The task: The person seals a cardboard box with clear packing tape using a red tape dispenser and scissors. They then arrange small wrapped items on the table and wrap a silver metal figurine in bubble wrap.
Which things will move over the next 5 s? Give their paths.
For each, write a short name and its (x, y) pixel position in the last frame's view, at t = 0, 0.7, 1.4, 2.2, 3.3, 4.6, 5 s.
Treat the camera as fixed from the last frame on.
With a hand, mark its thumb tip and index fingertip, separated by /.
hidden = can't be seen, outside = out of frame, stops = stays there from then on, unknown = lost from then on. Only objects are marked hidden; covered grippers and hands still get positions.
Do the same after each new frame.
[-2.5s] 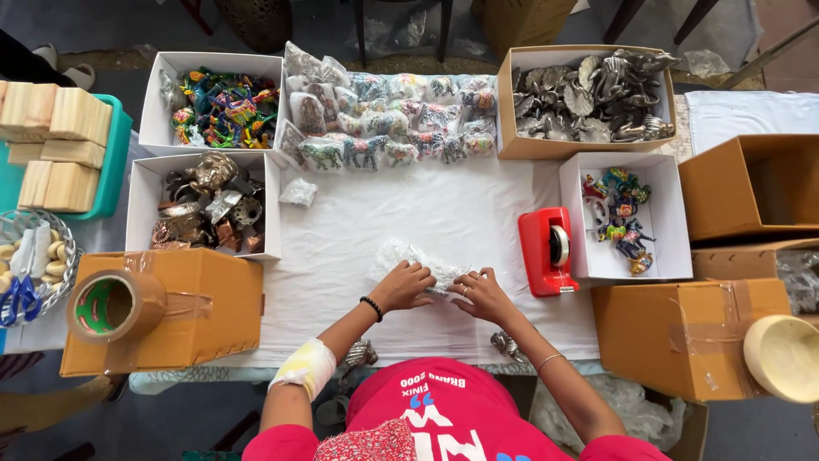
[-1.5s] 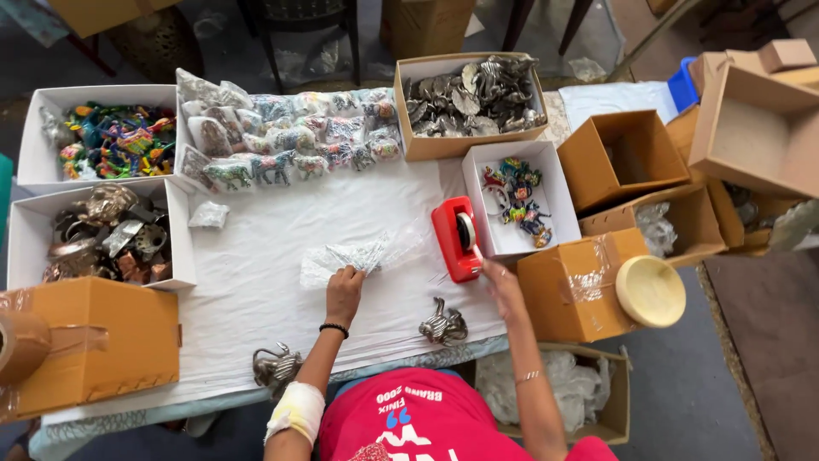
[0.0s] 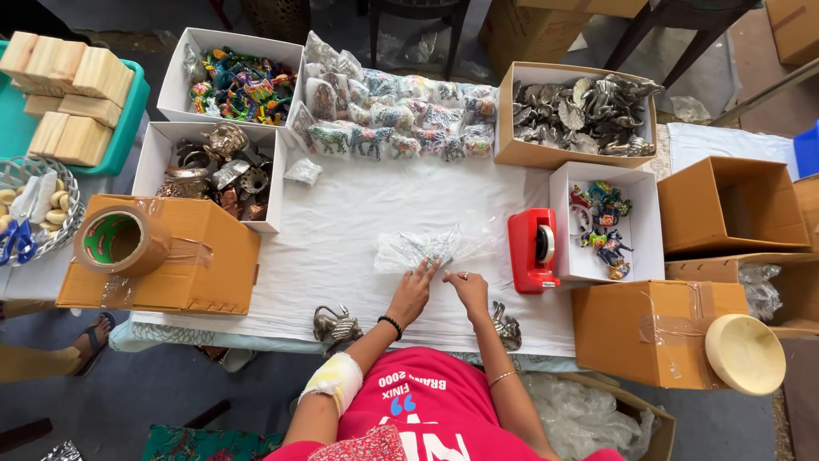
bubble-wrapped metal figurine: (424, 252) (424, 251) (421, 245) (445, 248) (447, 236) (441, 222) (439, 222)
left hand: (422, 287)/(426, 275) (421, 290)/(424, 281) (436, 260)/(441, 240) (432, 300)/(419, 298) (443, 277)/(438, 263) (445, 246)/(439, 247) (439, 243)/(428, 228)
right hand: (447, 273)/(449, 281) (441, 262)/(448, 279) (447, 300)/(453, 295) (450, 306)/(443, 295) (455, 267)/(454, 273) (459, 252)/(459, 250) (461, 248)/(477, 239)

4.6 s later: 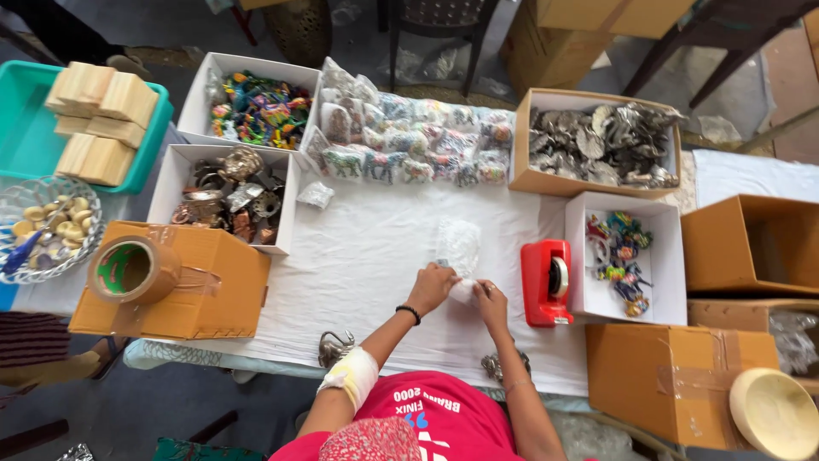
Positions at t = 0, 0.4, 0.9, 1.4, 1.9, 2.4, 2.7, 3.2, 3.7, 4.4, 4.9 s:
bubble-wrapped metal figurine: (457, 254) (455, 255) (458, 260) (459, 263) (448, 255) (438, 249) (440, 245) (448, 246) (445, 260) stops
left hand: (460, 280)/(455, 281) (454, 275)/(443, 259) (454, 272)/(426, 259) (454, 275)/(434, 272) (450, 275)/(430, 269) (448, 274)/(425, 267) (448, 271)/(426, 264) (453, 271)/(433, 265) (447, 278)/(423, 266) stops
right hand: (475, 285)/(475, 283) (477, 283)/(494, 274) (577, 305)/(569, 305) (575, 342)/(582, 345) (453, 285)/(464, 281) (452, 278)/(460, 276) (451, 273)/(458, 257) (456, 266)/(469, 253) (472, 268)/(478, 262) (463, 280)/(464, 277) (465, 274)/(470, 275)

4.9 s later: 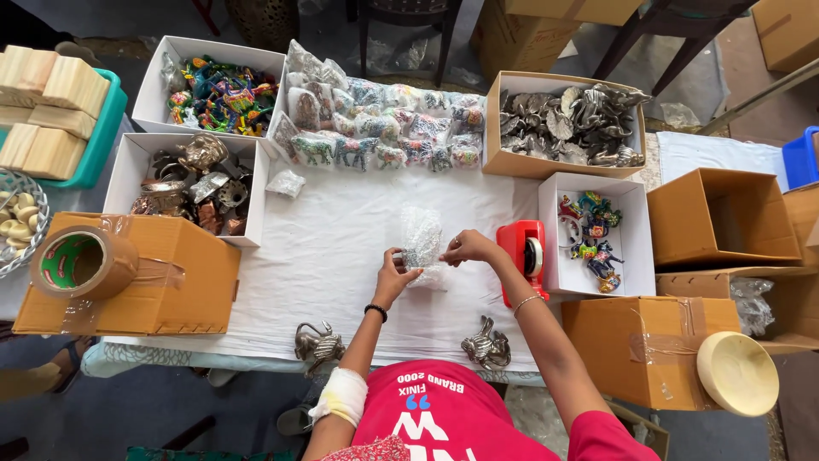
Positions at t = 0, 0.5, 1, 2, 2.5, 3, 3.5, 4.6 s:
bubble-wrapped metal figurine: (422, 243) (422, 244) (422, 245) (423, 264) (427, 281) (430, 271) (432, 279) (430, 277)
left hand: (422, 269)/(402, 250) (423, 268)/(401, 249) (422, 270)/(402, 252) (416, 261)/(415, 251) stops
right hand: (441, 259)/(447, 259) (434, 264)/(449, 262) (431, 261)/(443, 247) (431, 259)/(429, 252) (443, 271)/(428, 250) (433, 269)/(435, 250) (528, 286)/(533, 278) (540, 300)/(554, 307)

